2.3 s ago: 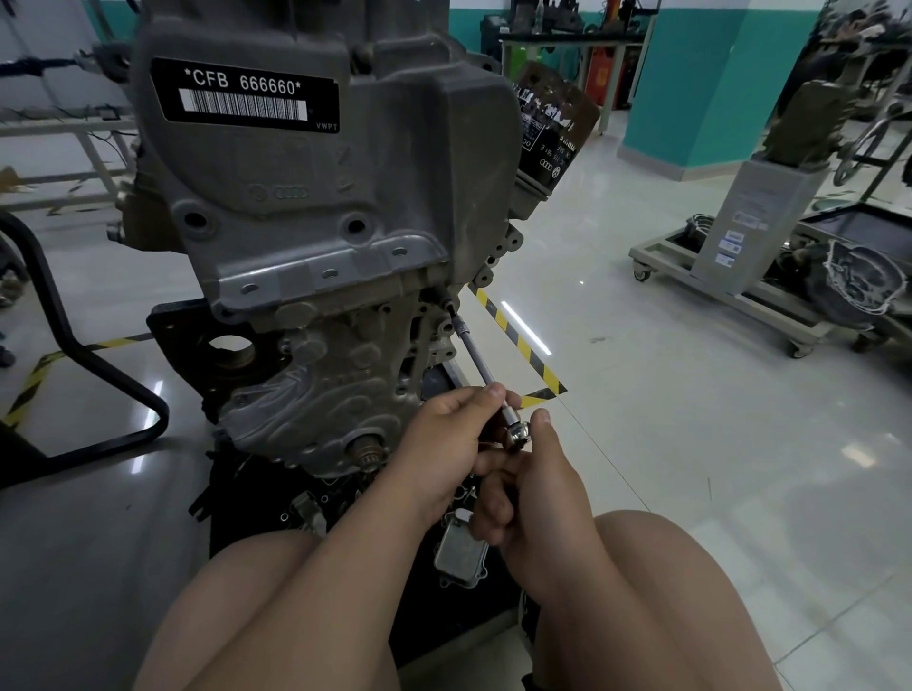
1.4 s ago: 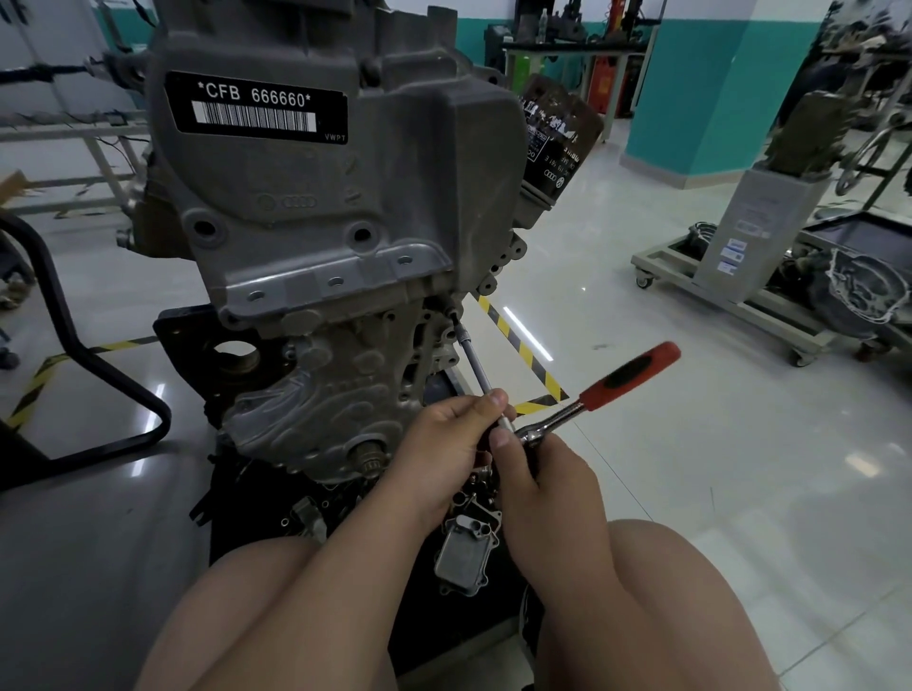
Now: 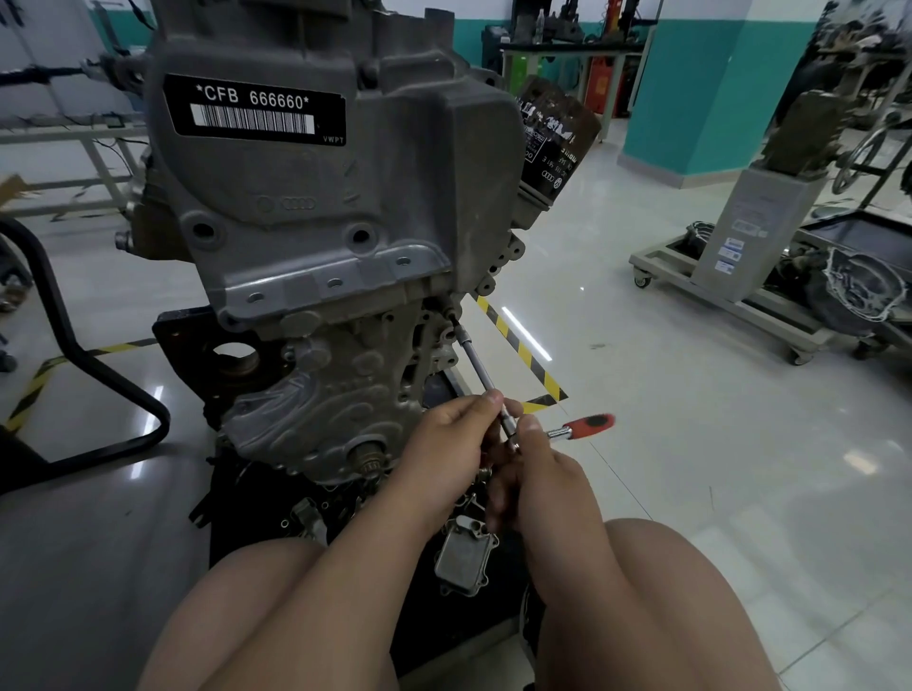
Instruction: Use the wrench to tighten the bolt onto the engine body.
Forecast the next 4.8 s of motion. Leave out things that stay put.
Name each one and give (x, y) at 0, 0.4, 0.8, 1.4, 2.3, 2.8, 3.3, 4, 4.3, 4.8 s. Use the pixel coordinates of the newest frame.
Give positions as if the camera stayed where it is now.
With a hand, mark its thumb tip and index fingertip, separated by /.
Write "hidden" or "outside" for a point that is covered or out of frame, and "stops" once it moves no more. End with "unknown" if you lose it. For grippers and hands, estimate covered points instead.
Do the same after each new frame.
red-handled ratchet wrench: (567, 432) (517, 447) (514, 450) (590, 403) (516, 450) (591, 396) (522, 446) (517, 448) (597, 404) (601, 404)
right hand: (527, 416)/(481, 461) (522, 414)/(495, 460) (520, 412)/(476, 417) (500, 427)/(492, 461) (527, 412)/(481, 460) (503, 427)/(503, 461) (531, 412)/(494, 461) (527, 414)/(482, 439) (511, 420)/(495, 462) (510, 422)/(489, 449)

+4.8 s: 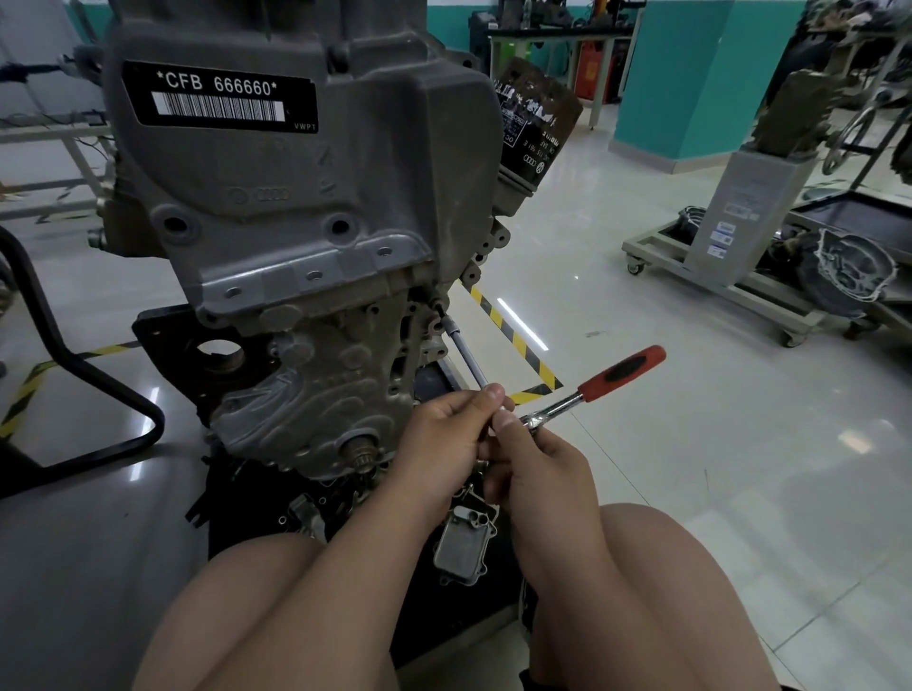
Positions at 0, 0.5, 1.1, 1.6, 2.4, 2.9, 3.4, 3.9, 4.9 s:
red-handled ratchet wrench: (590, 390) (510, 435) (506, 435) (574, 383) (505, 438) (567, 411) (583, 366) (507, 431) (577, 384)
left hand: (499, 385)/(520, 416) (493, 382)/(522, 406) (497, 382)/(515, 419) (498, 384)/(517, 412) (494, 382)/(514, 411) (499, 383)/(512, 419) (485, 357)/(520, 387) (436, 303)/(466, 311) (435, 292)/(457, 304)
right hand: (499, 411)/(479, 439) (525, 401)/(479, 454) (512, 399)/(474, 449) (480, 422)/(495, 447) (520, 403)/(471, 467) (503, 402)/(476, 457) (497, 408)/(489, 430) (515, 399)/(487, 451) (488, 412)/(490, 410)

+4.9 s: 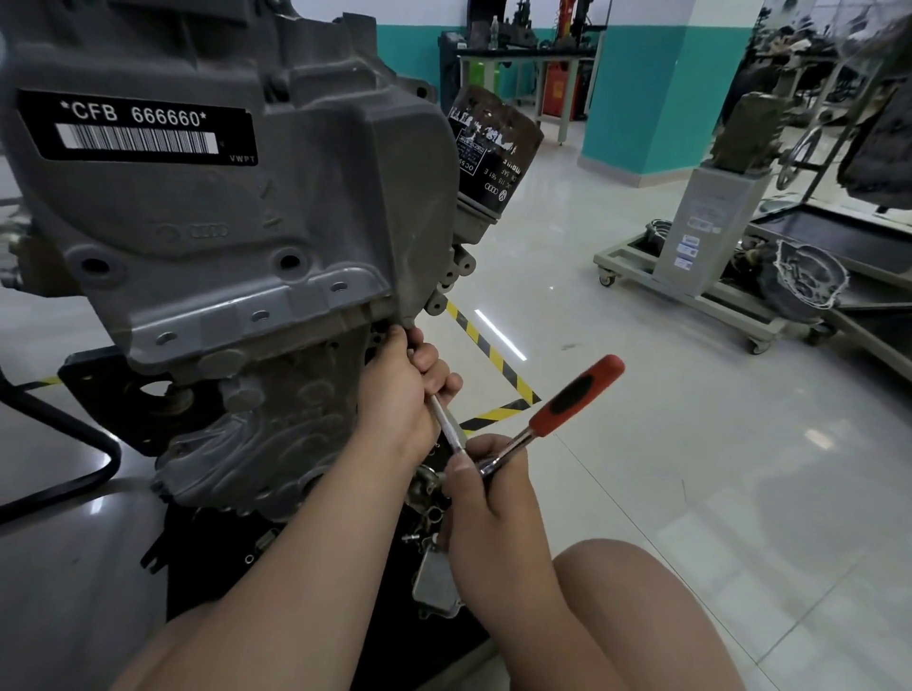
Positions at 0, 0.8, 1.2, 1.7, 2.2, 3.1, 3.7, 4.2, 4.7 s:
red-handled ratchet wrench: (547, 419) (538, 447) (543, 438) (444, 488) (527, 426) (472, 477) (555, 430) (478, 473) (525, 462)
chrome socket extension bar: (440, 409) (435, 418) (434, 415) (424, 418) (432, 418) (440, 417) (438, 400) (436, 401) (435, 415)
right hand: (456, 452)/(457, 451) (460, 452)/(442, 472) (459, 451)/(445, 467) (446, 451)/(421, 478) (434, 457)/(444, 456) (470, 445)/(437, 472) (479, 437)/(454, 468) (476, 438)/(434, 469) (461, 443)/(429, 478)

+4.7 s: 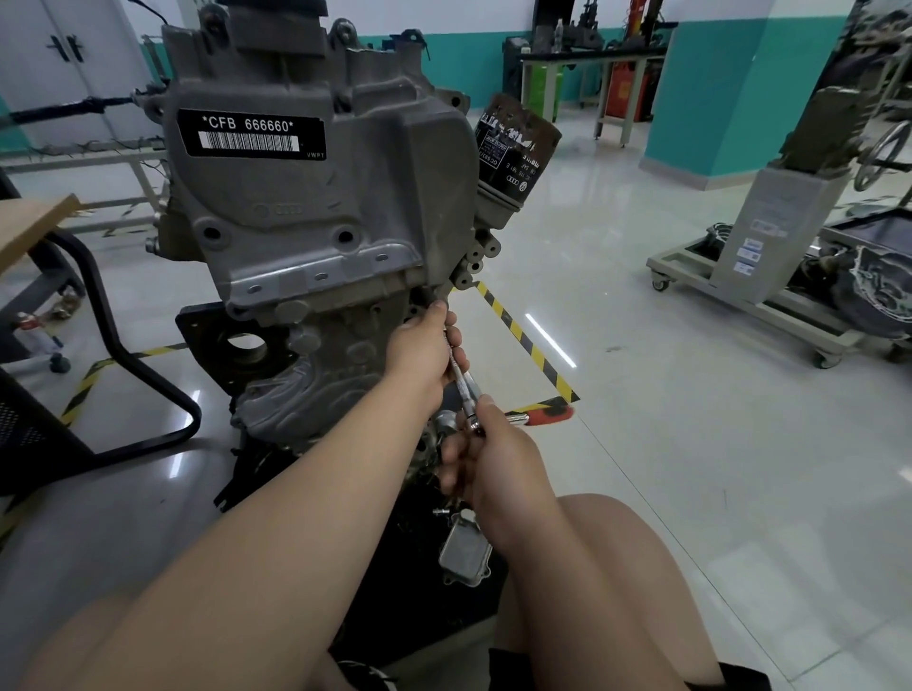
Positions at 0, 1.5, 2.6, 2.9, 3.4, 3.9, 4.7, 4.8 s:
red-handled ratchet wrench: (530, 416) (480, 423) (548, 378) (526, 422) (525, 424) (546, 376) (530, 422) (530, 423)
left hand: (440, 304)/(456, 321) (455, 352)/(478, 368) (463, 356)/(479, 376) (467, 352)/(471, 379) (464, 353)/(467, 380) (435, 321)/(468, 336) (439, 302)/(456, 310) (439, 302)/(457, 310)
right hand: (476, 397)/(447, 422) (485, 402)/(454, 433) (469, 402)/(473, 428) (496, 401)/(452, 429) (484, 399)/(449, 443) (466, 399)/(470, 389) (474, 395)/(458, 396) (477, 393)/(461, 397)

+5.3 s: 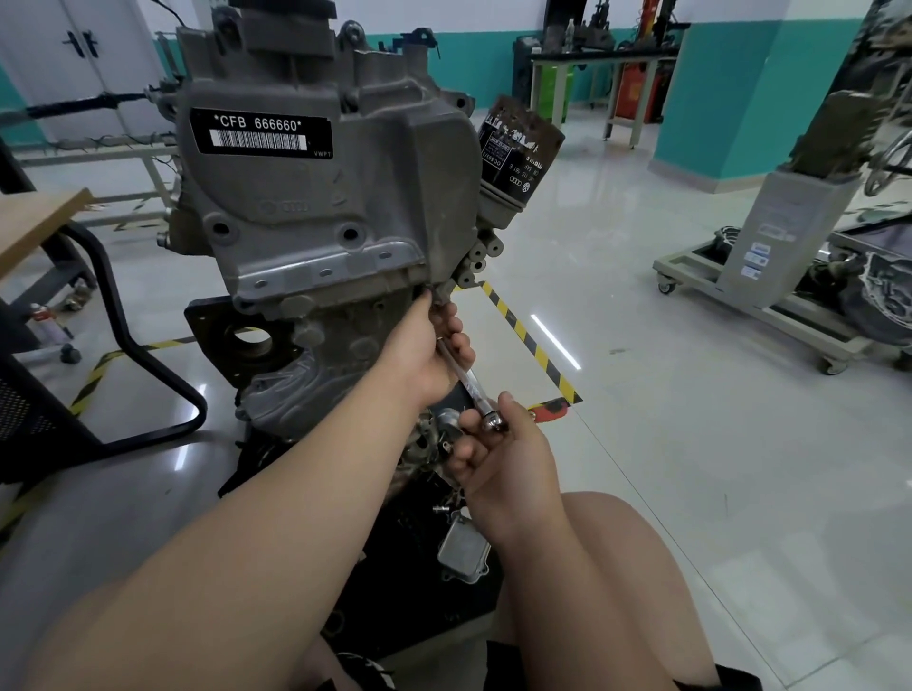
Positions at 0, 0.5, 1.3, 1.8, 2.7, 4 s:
red-handled ratchet wrench: (539, 413) (479, 420) (366, 492) (372, 453) outside outside
chrome socket extension bar: (462, 373) (411, 477) (353, 470) (348, 449) outside outside
left hand: (432, 289)/(457, 312) (380, 440)/(360, 450) (325, 420)/(308, 434) (312, 355)/(314, 398) outside outside
right hand: (489, 392)/(472, 403) (455, 427)/(468, 438) (358, 487)/(364, 509) (339, 468)/(362, 477) outside outside

